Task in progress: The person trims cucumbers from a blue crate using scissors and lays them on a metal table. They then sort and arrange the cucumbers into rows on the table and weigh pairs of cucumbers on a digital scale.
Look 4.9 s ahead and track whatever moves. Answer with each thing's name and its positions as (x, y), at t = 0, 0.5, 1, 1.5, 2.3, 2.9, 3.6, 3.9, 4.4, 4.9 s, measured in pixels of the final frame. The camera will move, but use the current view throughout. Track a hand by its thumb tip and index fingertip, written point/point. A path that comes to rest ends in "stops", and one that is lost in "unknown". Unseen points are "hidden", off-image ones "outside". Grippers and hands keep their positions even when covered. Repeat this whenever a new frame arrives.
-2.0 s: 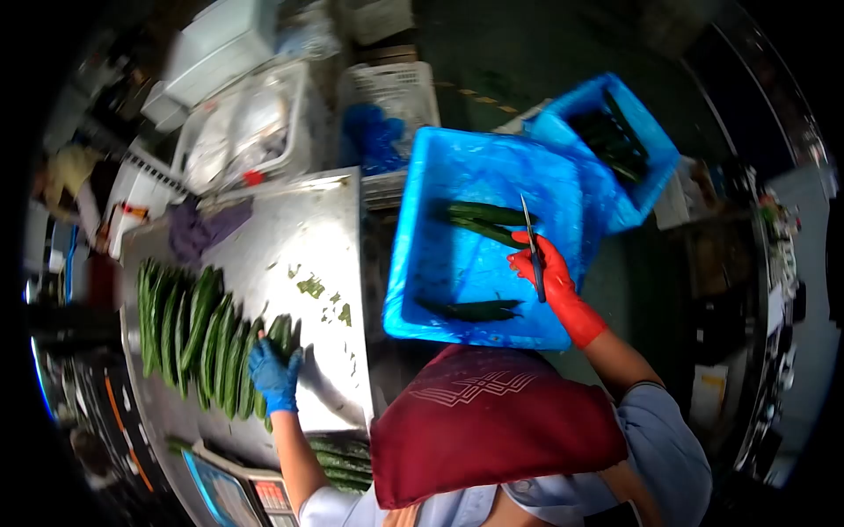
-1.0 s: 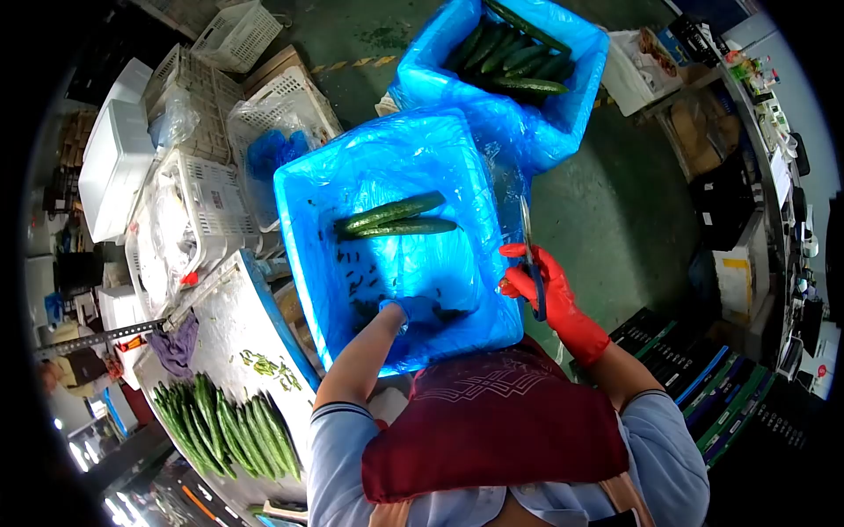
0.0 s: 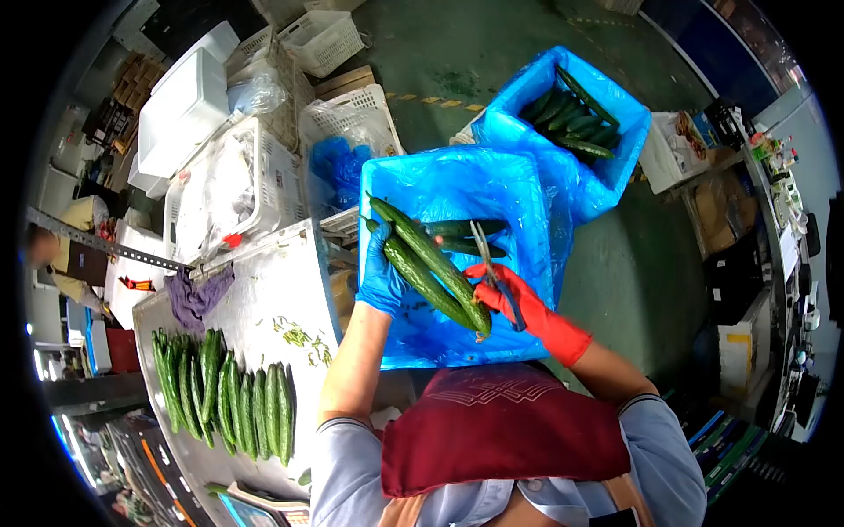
dark-handled scissors: (496, 277) (487, 281) (472, 272) (434, 296) (446, 312) (430, 287) (421, 298) (405, 315) (428, 309) (409, 309)
pair of curved cucumbers: (430, 270) (423, 302) (383, 301) (352, 364) (365, 363) (338, 330) (314, 315) (306, 303) (314, 302) (331, 299)
left hand: (384, 221)/(415, 219) (381, 251)/(413, 249) (338, 264)/(366, 253) (352, 338)/(390, 326) (391, 333)/(400, 331) (321, 289)/(353, 289) (274, 273)/(297, 269) (260, 273)/(280, 267) (255, 286)/(276, 275) (267, 288)/(294, 274)
right hand: (477, 296)/(472, 274) (468, 293)/(463, 279) (452, 285)/(451, 269) (425, 306)/(406, 307) (453, 324)/(442, 324) (412, 316)/(411, 304) (407, 329)/(392, 312) (388, 335)/(388, 317) (409, 329)/(398, 303) (384, 330)/(377, 301)

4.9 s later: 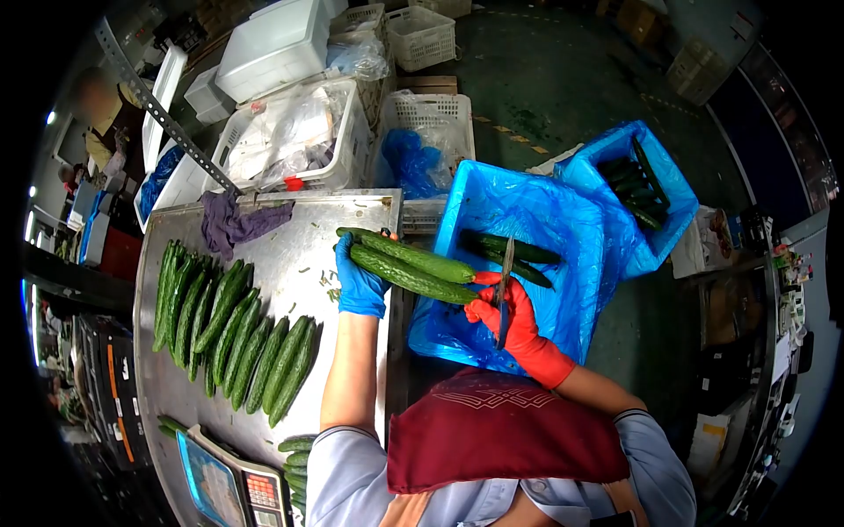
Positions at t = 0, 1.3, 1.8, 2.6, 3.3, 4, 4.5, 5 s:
dark-handled scissors: (505, 294) (616, 320) (593, 322) (579, 320) (589, 308) (577, 311) (577, 308) (569, 318)
pair of curved cucumbers: (410, 267) (311, 255) stops
long slender cucumber: hidden (526, 257) (520, 267) (511, 283) (524, 278) (504, 328) stops
thick dark green cucumber: hidden (527, 242) (522, 258) (514, 272) (515, 263) (501, 307) stops
left hand: (346, 234)/(377, 231) (502, 271)/(503, 250) (505, 278)/(510, 258) (505, 287)/(513, 263) (506, 277)/(524, 276) (479, 312)/(507, 331) (471, 314)/(498, 329) (479, 317)/(496, 333)
right hand: (474, 307)/(476, 278) (606, 308)/(609, 290) (579, 323)/(580, 302) (567, 328)/(566, 308) (575, 317)/(565, 297) (572, 322)/(553, 310) (572, 318)/(560, 319) (560, 319)/(545, 321)

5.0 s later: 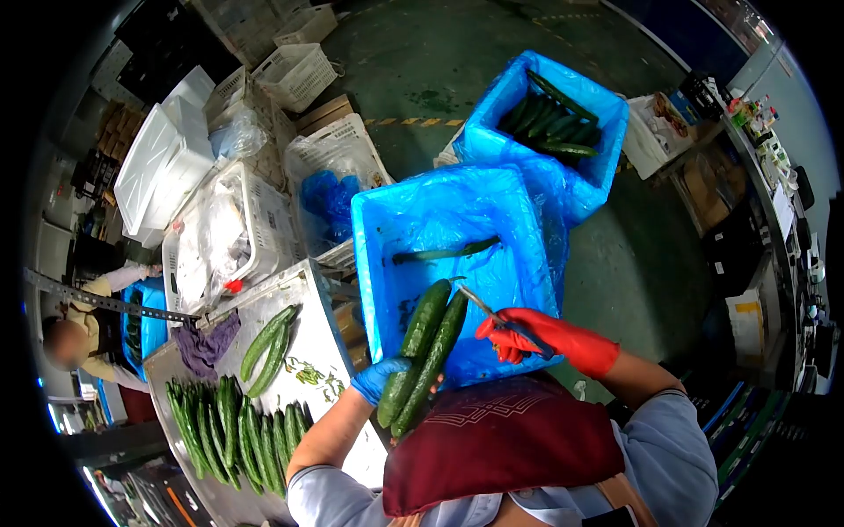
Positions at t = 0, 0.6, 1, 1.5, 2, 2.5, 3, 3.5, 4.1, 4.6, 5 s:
dark-handled scissors: (504, 323) (503, 318) (493, 313) (460, 331) (478, 324) (574, 207) (591, 194) (589, 224) (585, 230) stops
long slender cucumber: (434, 362) (442, 365) (417, 305) (403, 275) (427, 260) (534, 214) (562, 147) stops
thick dark green cucumber: (415, 352) (426, 355) (386, 309) (363, 302) (408, 278) (459, 269) (455, 271) (471, 267) (447, 266) (463, 304) (475, 303)
tapered green cucumber: (446, 253) (446, 253) (446, 253) (446, 253) (446, 253) (446, 253) (446, 253) (446, 253) (446, 250) (462, 274) (470, 279)
left hand: (408, 363)/(442, 362) (423, 369)/(451, 365) (371, 297)/(421, 282) (363, 306)/(405, 277) (457, 306)/(418, 264) (474, 276)/(455, 256) (459, 273)/(461, 259) (476, 275)/(487, 244) (458, 270)/(458, 247) (464, 307)/(462, 290) (481, 308)/(477, 295)
right hand: (491, 331)/(481, 335) (488, 327)/(485, 335) (475, 335)/(468, 311) (456, 364)/(449, 332) (449, 338)/(456, 289) (551, 221)/(552, 203) (574, 199)/(577, 182) (574, 232)/(576, 212) (570, 238)/(572, 219) stops

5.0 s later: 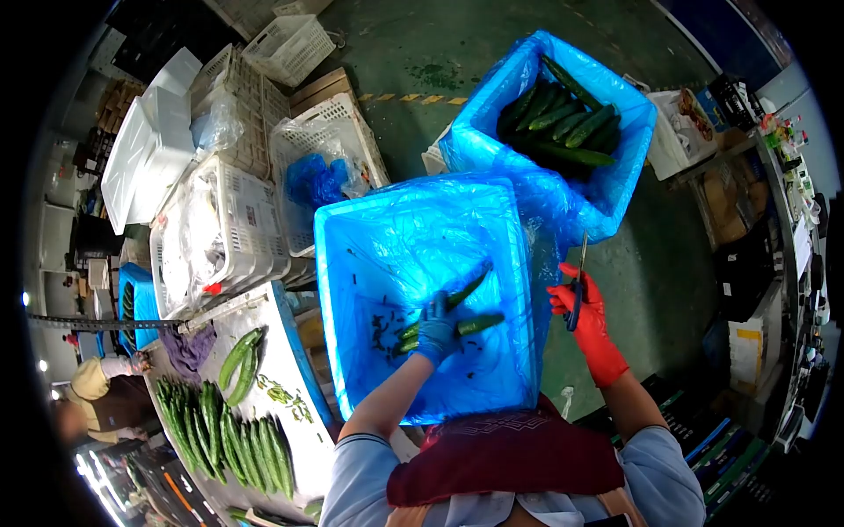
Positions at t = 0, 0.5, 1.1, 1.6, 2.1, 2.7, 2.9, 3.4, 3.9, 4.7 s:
dark-handled scissors: (579, 283) (577, 294) (552, 325) (484, 412) (489, 483) (577, 299) (619, 156) (497, 332) (441, 401) (361, 502)
thick dark green cucumber: (450, 332) (448, 325) (378, 341) (341, 413) (415, 407) (423, 370) (433, 362) (415, 328) (333, 371) (296, 405)
tapered green cucumber: (447, 303) (447, 301) (408, 327) (391, 405) (426, 414) (535, 314) (579, 161) (583, 178) hidden hidden
left hand: (458, 333)/(455, 317) (458, 322)/(463, 303) (390, 344)/(398, 333) (350, 437)/(370, 419) (420, 398)/(410, 353) (439, 382)/(434, 356) (440, 357)/(441, 342) (386, 321)/(413, 298) (306, 368)/(331, 349) (255, 404)/(269, 394)
right hand: (560, 289)/(565, 266) (559, 300)/(562, 276) (525, 334)/(528, 300) (463, 390)/(454, 342) (442, 417)/(454, 372) (535, 281)/(541, 257) (601, 135)/(594, 132) (479, 331)/(467, 308) (442, 392)/(433, 365) (370, 456)/(358, 435)

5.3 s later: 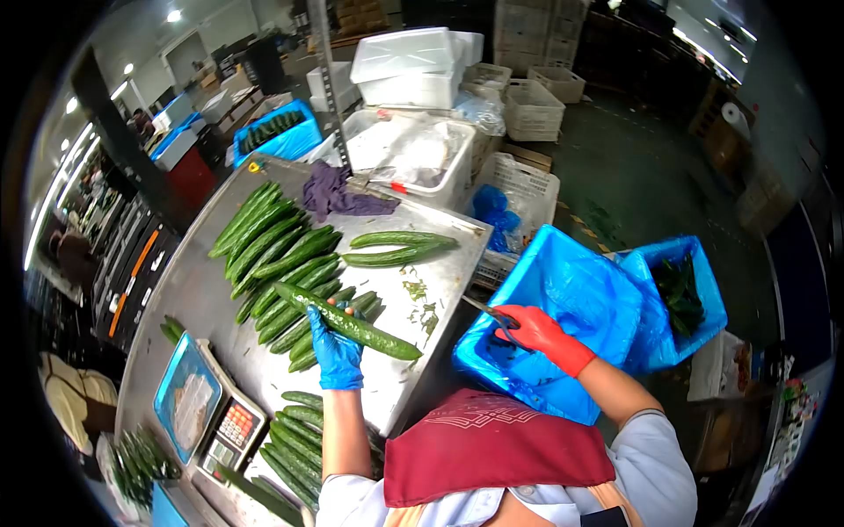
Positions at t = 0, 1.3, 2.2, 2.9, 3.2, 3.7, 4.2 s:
dark-handled scissors: (493, 315) hidden hidden (442, 291) stops
thick dark green cucumber: (347, 323) (294, 439) (290, 518) (305, 501) (311, 493) outside outside
pointed green cucumber: (261, 497) (261, 497) (216, 373) (308, 404) (312, 418) (309, 483) (288, 504)
slim curved cucumber: hidden (327, 413) (327, 413) (327, 413) (334, 424) (312, 492) (290, 513)
bunch of five cucumbers: (301, 441) (301, 441) (301, 441) (301, 441) (313, 463) (293, 516) outside
left hand: (308, 308)/(328, 302) (285, 430)/(282, 427) (271, 515)/(272, 511) (289, 488)/(296, 487) (296, 476)/(303, 470) (275, 526)/(282, 521) outside
right hand: (497, 336)/(496, 310) (304, 354)/(301, 351) (241, 357)/(234, 361) (325, 410)/(330, 391) (329, 420)/(325, 406) (313, 485)/(311, 472) (286, 510)/(289, 500)

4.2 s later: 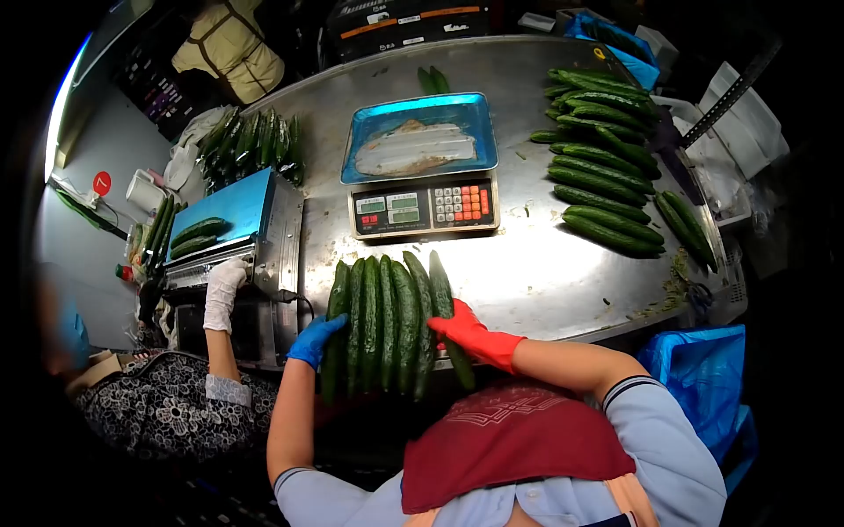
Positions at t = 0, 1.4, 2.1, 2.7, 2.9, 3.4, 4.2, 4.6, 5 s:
pointed green cucumber: (448, 319) (661, 260) (599, 262) (587, 243) (578, 255) (525, 300) (487, 288) stops
slim curved cucumber: (426, 325) (573, 298) (565, 289) (529, 260) (522, 273) (485, 310) (461, 297) (466, 290) (465, 287)
pair of straight cucumbers: (612, 231) (612, 231) (612, 231) (612, 231) (612, 231) (612, 231) (612, 231) (612, 231) (593, 234)
left hand: (346, 315)/(347, 316) (577, 304)/(585, 295) (569, 294)/(569, 298) (538, 260)/(539, 252) (529, 274)/(533, 265) (501, 300)/(491, 304) (499, 337)/(469, 300) (486, 342)/(467, 302) (484, 333)/(467, 301)
right hand: (428, 321)/(434, 312) (625, 288)/(611, 282) (580, 269)/(572, 258) (567, 244)/(548, 235) (554, 252)/(540, 240) (500, 290)/(504, 280) (488, 292)/(477, 283) (599, 252)/(598, 226) (611, 266)/(619, 222)

